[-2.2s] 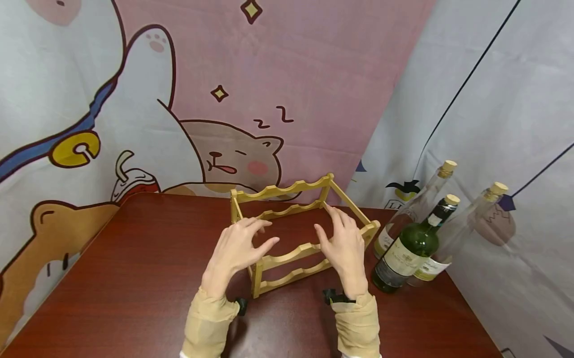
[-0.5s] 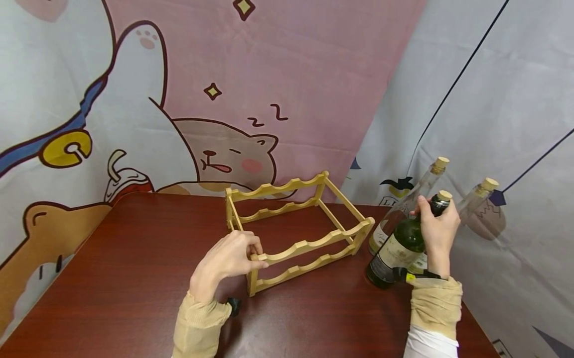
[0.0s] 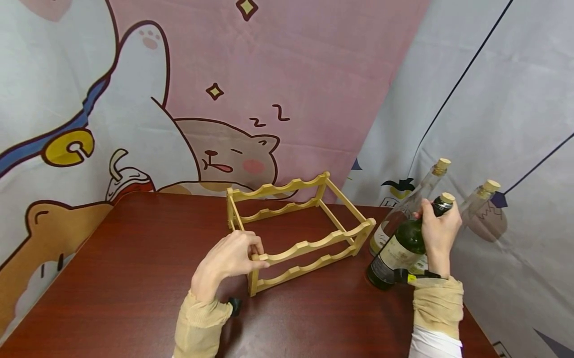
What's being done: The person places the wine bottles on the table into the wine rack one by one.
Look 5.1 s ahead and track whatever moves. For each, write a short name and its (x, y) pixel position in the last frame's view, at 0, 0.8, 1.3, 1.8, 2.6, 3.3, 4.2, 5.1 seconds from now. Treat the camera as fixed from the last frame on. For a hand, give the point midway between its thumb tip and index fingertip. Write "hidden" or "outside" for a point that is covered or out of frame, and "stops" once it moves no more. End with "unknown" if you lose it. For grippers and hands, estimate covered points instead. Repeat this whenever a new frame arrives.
dark green wine bottle: (404, 248) (405, 243) (398, 246) (392, 251) (385, 255) (381, 261) (377, 267) (364, 257)
left hand: (267, 264) (267, 265) (269, 263) (300, 243) (357, 269) (363, 273) (356, 275) (342, 267)
right hand: (432, 201) (438, 195) (434, 200) (437, 207) (445, 215) (446, 227) (445, 234) (417, 239)

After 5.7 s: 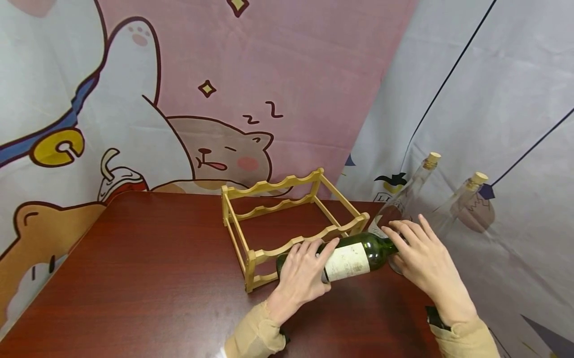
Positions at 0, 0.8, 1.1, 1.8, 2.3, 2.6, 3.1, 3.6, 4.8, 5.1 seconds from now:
dark green wine bottle: (359, 256) (361, 263) (362, 265) (364, 270) (362, 274) (362, 277) (362, 276) (373, 276) (383, 272) (386, 271)
left hand: (338, 263) (341, 267) (342, 269) (343, 274) (342, 276) (342, 280) (346, 278) (336, 252) (307, 238) (305, 241)
right hand: (395, 241) (393, 252) (396, 257) (398, 267) (393, 277) (392, 282) (392, 281) (401, 284) (414, 292) (417, 294)

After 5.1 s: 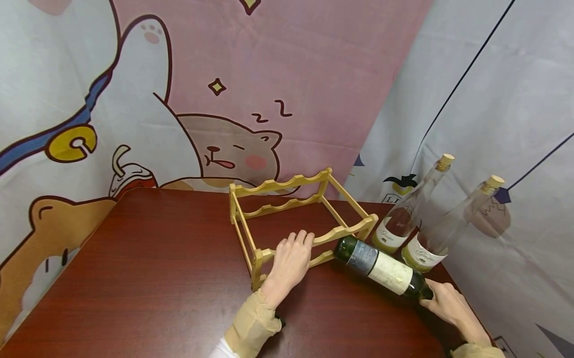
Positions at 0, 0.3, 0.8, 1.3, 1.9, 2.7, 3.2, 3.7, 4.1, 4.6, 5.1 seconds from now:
dark green wine bottle: (394, 273) (391, 270) (381, 267) (371, 261) (358, 252) (346, 238) (340, 231) (336, 225) (333, 222) (332, 222) (327, 221)
right hand: (426, 298) (424, 297) (413, 294) (403, 289) (389, 280) (376, 270) (367, 267) (360, 261) (356, 257) (355, 256) (350, 251)

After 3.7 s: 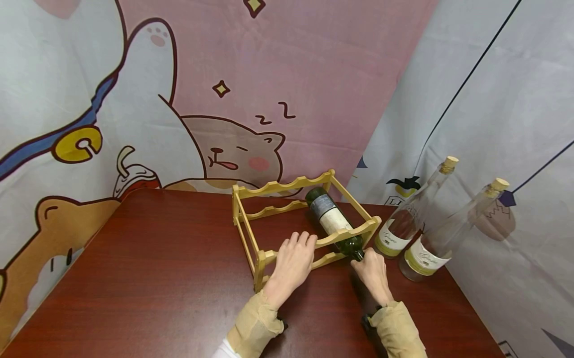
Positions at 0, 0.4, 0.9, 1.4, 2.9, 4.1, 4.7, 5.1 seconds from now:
dark green wine bottle: (339, 227) (336, 224) (335, 223) (330, 222) stops
right hand: (362, 263) (359, 259) (358, 258) (353, 253) (345, 245) (345, 248) (350, 258) (351, 258)

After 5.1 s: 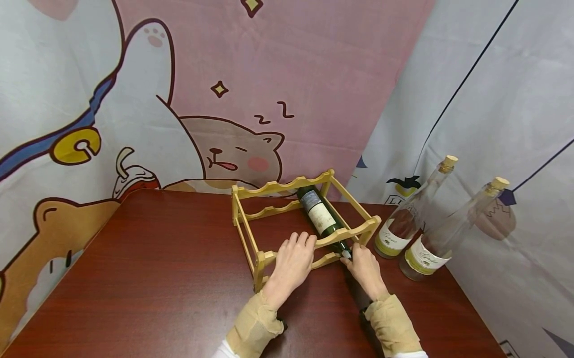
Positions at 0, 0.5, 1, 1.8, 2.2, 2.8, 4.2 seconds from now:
right hand: (351, 258) (352, 258) (352, 256) (353, 259) (354, 260) (359, 255) (478, 202)

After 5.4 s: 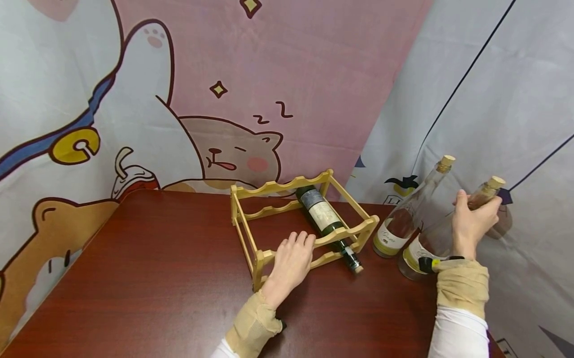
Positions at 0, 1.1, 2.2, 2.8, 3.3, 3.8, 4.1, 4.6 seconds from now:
clear corked wine bottle: (446, 231) (446, 230) hidden (433, 237) (415, 243) (402, 247) (397, 250) (393, 254)
left hand: (313, 245) (314, 245) (314, 245) (319, 241) (339, 248) (356, 264) (362, 269) (364, 271)

